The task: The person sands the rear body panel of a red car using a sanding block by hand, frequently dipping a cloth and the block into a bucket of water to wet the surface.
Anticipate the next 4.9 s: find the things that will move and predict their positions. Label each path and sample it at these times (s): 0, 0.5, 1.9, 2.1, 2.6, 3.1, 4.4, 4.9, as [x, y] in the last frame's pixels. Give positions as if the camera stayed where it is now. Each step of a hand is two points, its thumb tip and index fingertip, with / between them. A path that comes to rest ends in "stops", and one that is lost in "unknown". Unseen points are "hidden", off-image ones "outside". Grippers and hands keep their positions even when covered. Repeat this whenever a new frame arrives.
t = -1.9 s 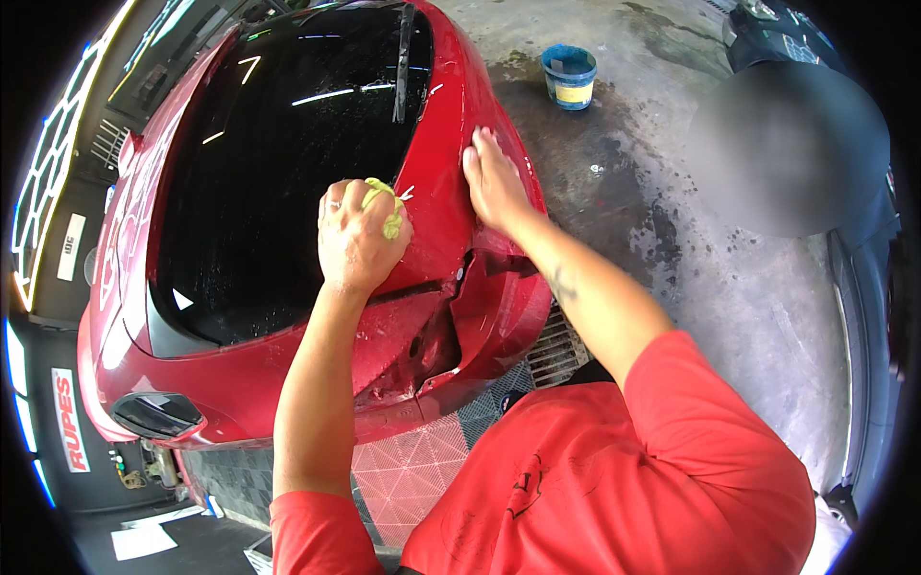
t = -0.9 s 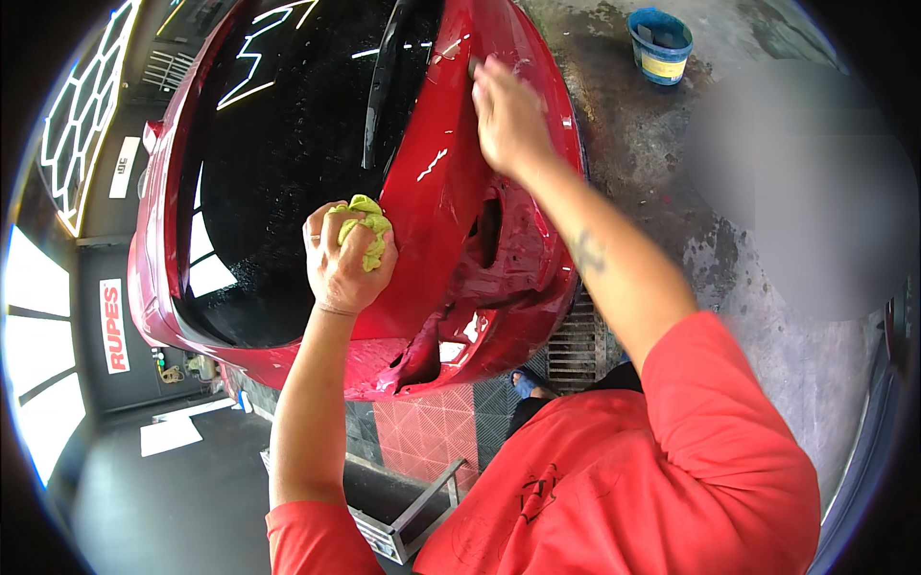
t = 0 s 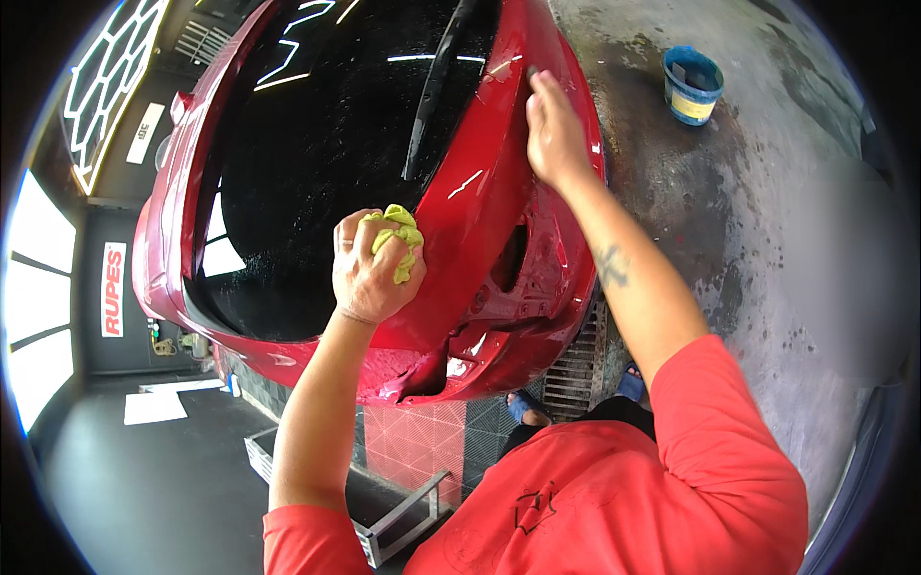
yellow cloth: [396, 239] [404, 227] [382, 210] [373, 211] [390, 246] [383, 257] [453, 158] [451, 168]
gray-green sanding pad: [534, 78] [507, 90] hidden hidden [496, 73] hidden [524, 156] [537, 101]
left hand: [411, 246]/[404, 245] [420, 236]/[413, 231] [384, 227]/[383, 218] [377, 229]/[377, 220] [405, 244]/[399, 246] [396, 257]/[393, 255] [468, 178]/[479, 156] [465, 185]/[479, 167]
right hand: [525, 100]/[531, 79] [484, 143]/[499, 101] [424, 257]/[446, 210] [425, 265]/[444, 217] [485, 91]/[509, 60] [476, 113]/[497, 71] [496, 204]/[499, 151] [506, 142]/[514, 95]

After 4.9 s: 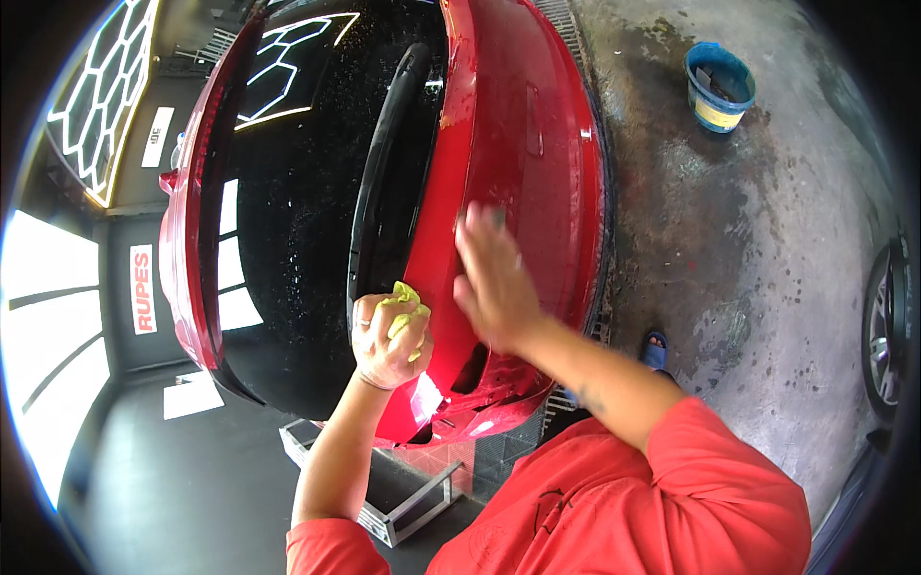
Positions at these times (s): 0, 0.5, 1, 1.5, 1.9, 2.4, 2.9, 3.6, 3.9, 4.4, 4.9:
yellow cloth: [401, 315] [402, 310] [405, 308] [409, 301] [414, 294] [417, 293] [428, 267] [432, 208] [432, 209] [433, 211] [440, 197]
gray-green sanding pad: [492, 223] [509, 150] [523, 88] [498, 216] [476, 322] [464, 338] [478, 262] [499, 147] [506, 107] hidden hidden
left hand: [418, 325]/[426, 316] [420, 324]/[426, 312] [418, 320]/[426, 311] [422, 316]/[433, 302] [422, 304]/[433, 296] [429, 299]/[428, 292] [442, 263]/[433, 275] [452, 211]/[450, 210] [450, 214]/[449, 213] [449, 217]/[450, 210] [455, 197]/[455, 196]
right hand: [455, 281]/[463, 222] [479, 182]/[501, 134] [495, 121]/[518, 78] [523, 55]/[527, 46] [443, 372]/[445, 329] [441, 362]/[441, 324] [485, 107]/[493, 69] [475, 100]/[488, 55] [477, 138]/[486, 84] [488, 64]/[503, 37] outside

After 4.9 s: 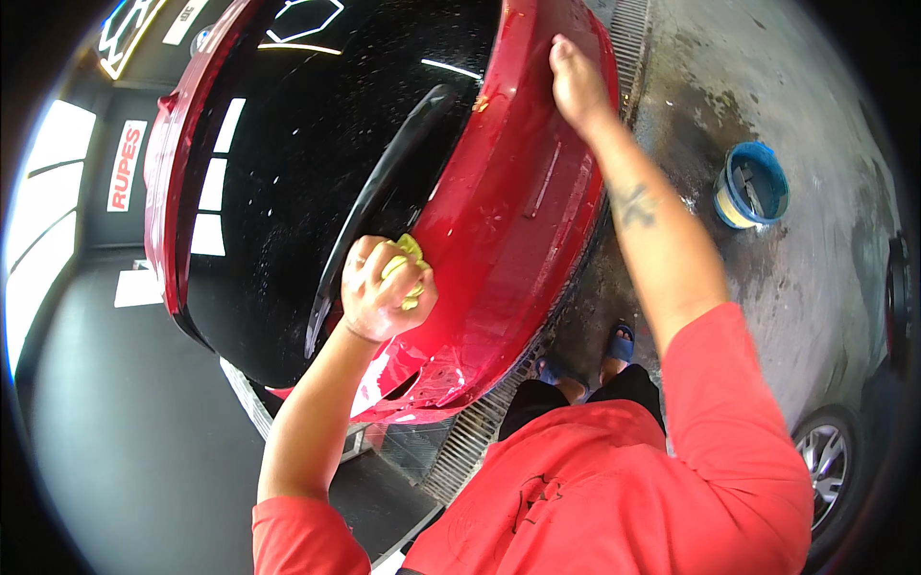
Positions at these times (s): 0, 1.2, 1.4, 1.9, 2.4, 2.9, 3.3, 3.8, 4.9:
yellow cloth: [406, 267] [514, 141] [525, 61] [401, 286] [351, 356] [352, 358] [356, 349] [353, 362] [492, 138]
gray-green sanding pad: hidden [654, 200] [638, 125] [529, 112] [486, 213] [447, 309] [432, 308] [474, 257] outside
left hand: [420, 267]/[418, 276] [529, 167]/[528, 157] [542, 87]/[541, 78] [405, 274]/[402, 284] [353, 338]/[348, 347] [352, 340]/[346, 350] [357, 331]/[351, 342] [352, 344]/[344, 349] [485, 133]/[488, 124]
right hand: [553, 43]/[545, 36] [661, 198]/[658, 183] [646, 126]/[638, 111] [539, 114]/[499, 74] [528, 76]/[500, 46] [464, 293]/[415, 284] [449, 309]/[407, 283] [487, 269]/[445, 234] [515, 2]/outside

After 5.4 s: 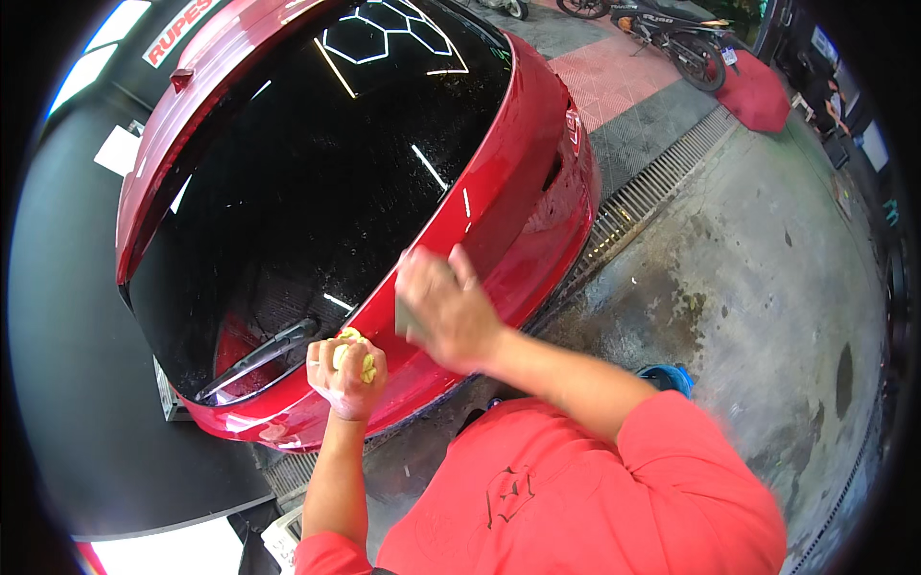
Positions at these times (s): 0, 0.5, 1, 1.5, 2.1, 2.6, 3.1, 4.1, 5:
yellow cloth: [357, 355] [390, 329] [530, 141] [399, 269] [375, 302] stops
gray-green sanding pad: [410, 309] [593, 233] [606, 161] [460, 258] [497, 147] [513, 74] [514, 69] [514, 60] [493, 49]
left hand: [364, 342]/[362, 346] [413, 318]/[401, 328] [524, 140]/[521, 136] [399, 244]/[397, 261] [372, 280]/[376, 295] [379, 271]/[380, 285] [377, 280]/[379, 290] [376, 287]/[377, 284] [381, 283]/[380, 282]
right hand: [417, 319]/[403, 278] [614, 223]/[592, 201] [609, 150]/[593, 141] [473, 258]/[440, 233] [500, 155]/[486, 120] [511, 80]/[505, 66] [513, 93]/[514, 72] [514, 72]/[509, 55] [491, 54]/[497, 38]

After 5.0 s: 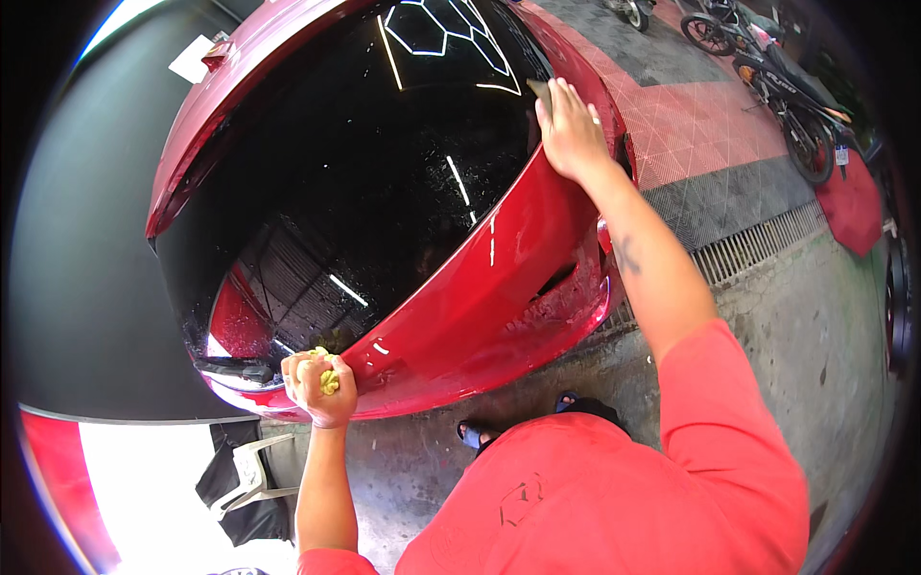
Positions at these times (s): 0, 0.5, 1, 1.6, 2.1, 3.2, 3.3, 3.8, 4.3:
yellow cloth: [327, 377] [328, 381] [326, 379] [326, 370] [331, 373] [339, 365] [340, 364] [334, 372] [338, 363]
gray-green sanding pad: [543, 95] [540, 118] [577, 169] hidden hidden [580, 106] [580, 107] [579, 122] [531, 244]
right hand: [535, 104]/[555, 79] [534, 131]/[552, 101] [574, 185]/[574, 150] [566, 200]/[586, 169] [497, 246]/[522, 205] [551, 129]/[572, 107] [547, 134]/[569, 111] [575, 131]/[581, 108] [491, 258]/[497, 213]

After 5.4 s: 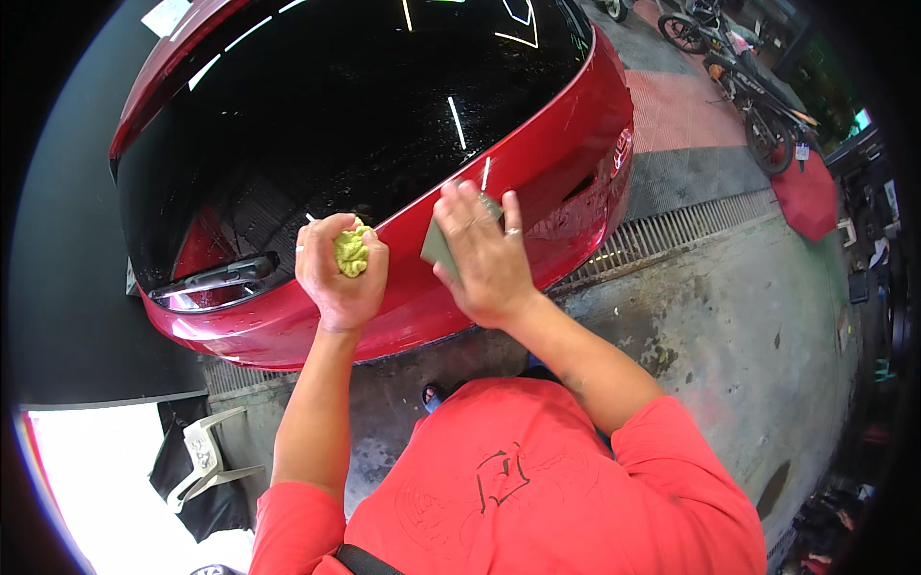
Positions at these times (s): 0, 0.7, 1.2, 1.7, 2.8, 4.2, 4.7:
yellow cloth: [351, 249] [342, 244] [335, 254] [512, 167] [460, 182] [422, 200] [422, 202]
gray-green sanding pad: [446, 240] [613, 99] [582, 131] [679, 161] [620, 157] [514, 182] [577, 129]
left hand: [361, 235]/[349, 221] [345, 236]/[332, 220] [339, 241]/[328, 225] [537, 183]/[529, 174] [479, 179]/[464, 184] [445, 199]/[437, 199] [440, 199]/[441, 198]
right hand: [447, 246]/[454, 185] [573, 106]/[585, 79] [553, 160]/[567, 117] [679, 159]/[671, 155] [605, 167]/[629, 143] [491, 194]/[534, 163] [559, 140]/[591, 123]

